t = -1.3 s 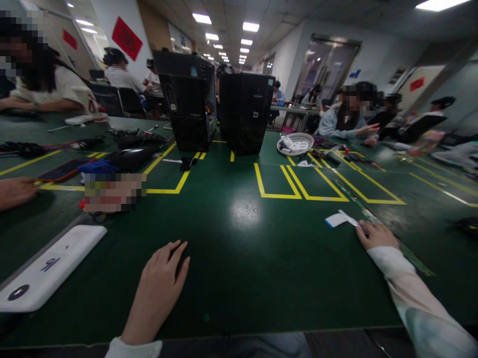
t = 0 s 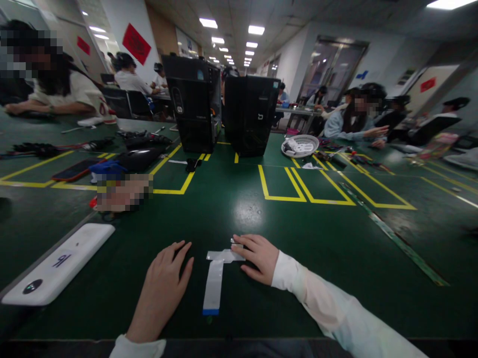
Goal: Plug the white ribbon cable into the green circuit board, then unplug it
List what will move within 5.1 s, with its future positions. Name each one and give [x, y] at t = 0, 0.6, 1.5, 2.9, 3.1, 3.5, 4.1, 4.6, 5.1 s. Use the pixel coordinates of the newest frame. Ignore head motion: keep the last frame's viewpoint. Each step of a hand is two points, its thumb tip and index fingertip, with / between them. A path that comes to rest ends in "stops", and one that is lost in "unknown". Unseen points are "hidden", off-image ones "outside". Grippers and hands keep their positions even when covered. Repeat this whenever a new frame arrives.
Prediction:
long green circuit board: [375, 219] [375, 219] [374, 228] [367, 227] [348, 222] [289, 218] [226, 224] [220, 224] [222, 224]
right hand: [243, 270]/[231, 249] [336, 216]/[349, 212] [361, 237]/[371, 230] [407, 239]/[407, 236] [388, 241]/[389, 231] [334, 236]/[327, 221] [277, 250]/[270, 230] [264, 242]/[257, 229] [260, 243]/[253, 230]

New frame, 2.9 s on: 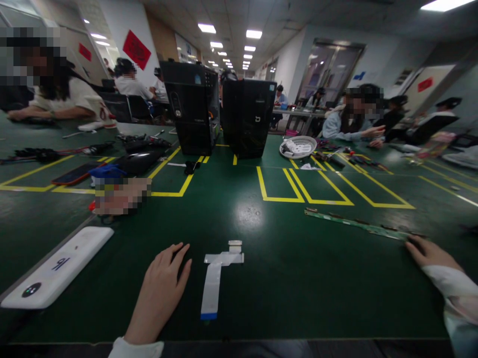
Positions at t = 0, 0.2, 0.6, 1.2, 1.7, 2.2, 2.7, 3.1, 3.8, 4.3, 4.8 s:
white ribbon cable: [214, 275] [214, 275] [214, 275] [214, 275] [214, 275] [214, 275] [214, 262] [223, 253] [225, 249] [225, 249] [227, 256]
long green circuit board: [366, 227] [347, 222] [288, 218] [224, 226] [218, 225] [220, 225] stops
left hand: [190, 262]/[187, 245] [190, 262]/[187, 245] [190, 262]/[187, 245] [190, 262]/[187, 245] [190, 262]/[187, 245] [194, 264]/[195, 246] [237, 276]/[241, 255] [248, 269]/[250, 248] [249, 267]/[252, 247] [246, 264]/[254, 247] [245, 259]/[255, 246]
right hand: [407, 238]/[406, 236] [388, 241]/[389, 231] [332, 237]/[325, 222] [276, 251]/[268, 231] [262, 243]/[255, 230] [258, 244]/[252, 231] stops

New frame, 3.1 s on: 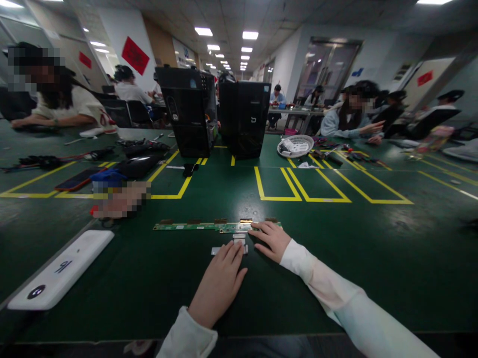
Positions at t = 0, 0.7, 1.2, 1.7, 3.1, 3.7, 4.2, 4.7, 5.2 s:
white ribbon cable: [220, 253] [223, 249] [222, 249] [225, 256] [226, 262] [274, 270] [365, 272] [358, 258] [352, 243]
long green circuit board: [217, 227] [218, 225] [218, 225] [218, 226] [217, 227] [256, 231] [356, 238] [365, 238] [375, 238]
left hand: [245, 268]/[247, 247] [247, 266]/[249, 246] [243, 263]/[251, 247] [241, 258]/[252, 245] [180, 262]/[181, 245] stops
right hand: [255, 245]/[247, 232] [256, 246]/[248, 232] [257, 246]/[248, 232] [257, 246]/[248, 232] [243, 257]/[236, 239] [289, 259]/[277, 246] [387, 271]/[372, 259] [383, 269]/[375, 252] [375, 259]/[379, 250]

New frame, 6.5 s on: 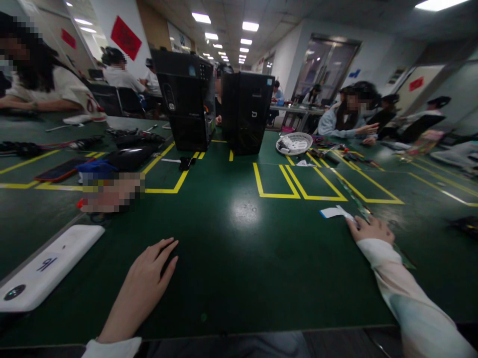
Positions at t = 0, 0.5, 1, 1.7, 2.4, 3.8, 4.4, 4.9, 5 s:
white ribbon cable: [337, 212] [287, 204] [224, 234] [213, 262] stops
long green circuit board: [361, 209] [361, 209] [361, 209] [361, 209] [361, 209] [359, 218] [372, 223] [360, 218] [354, 217]
right hand: [348, 217]/[354, 218] [300, 207]/[299, 202] [240, 229]/[236, 218] [232, 251]/[224, 237] [321, 204]/[333, 199] [372, 226]/[385, 231] [401, 225]/[419, 233] [400, 217]/[396, 219] [400, 215]/[393, 219]

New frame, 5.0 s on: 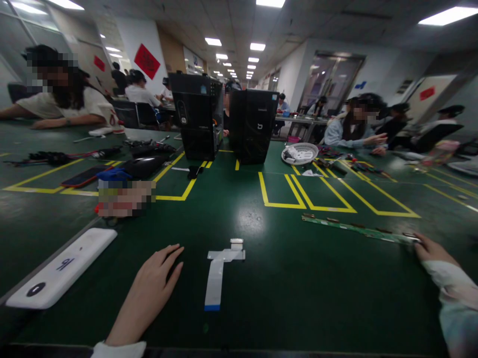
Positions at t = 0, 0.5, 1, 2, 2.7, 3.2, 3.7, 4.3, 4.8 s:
white ribbon cable: [216, 271] [216, 271] [216, 271] [216, 271] [219, 252] [227, 250] stops
long green circuit board: [364, 230] [298, 222] [241, 223] [228, 223] stops
left hand: [181, 265]/[181, 248] [181, 264]/[181, 248] [182, 264]/[183, 247] [186, 265]/[187, 248] [244, 265]/[248, 254] [253, 265]/[255, 248] [255, 267]/[257, 247] stops
right hand: [415, 230]/[408, 234] [344, 232]/[340, 222] [293, 240]/[285, 227] [260, 244]/[254, 231] [262, 244]/[258, 229] [264, 250]/[257, 233] stops

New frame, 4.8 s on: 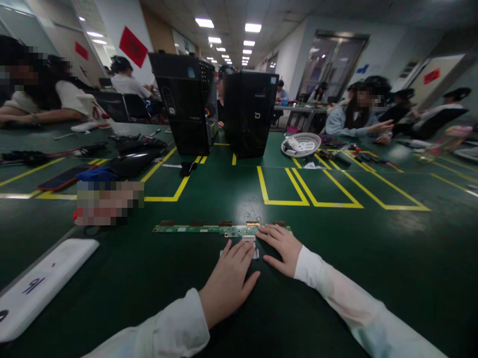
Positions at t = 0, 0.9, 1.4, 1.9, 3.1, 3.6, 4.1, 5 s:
white ribbon cable: [226, 256] [231, 269] [231, 269] [231, 267] hidden [376, 260] [363, 219] [354, 221]
long green circuit board: [223, 230] [222, 232] [221, 232] [221, 232] hidden [402, 251] [391, 221] [389, 220]
left hand: [257, 273]/[258, 248] [178, 281]/[181, 257] [173, 275]/[172, 253] [172, 276]/[172, 253] unknown
right hand: [265, 257]/[256, 234] [264, 253]/[256, 234] [265, 250]/[258, 230] [249, 270]/[242, 246] unknown

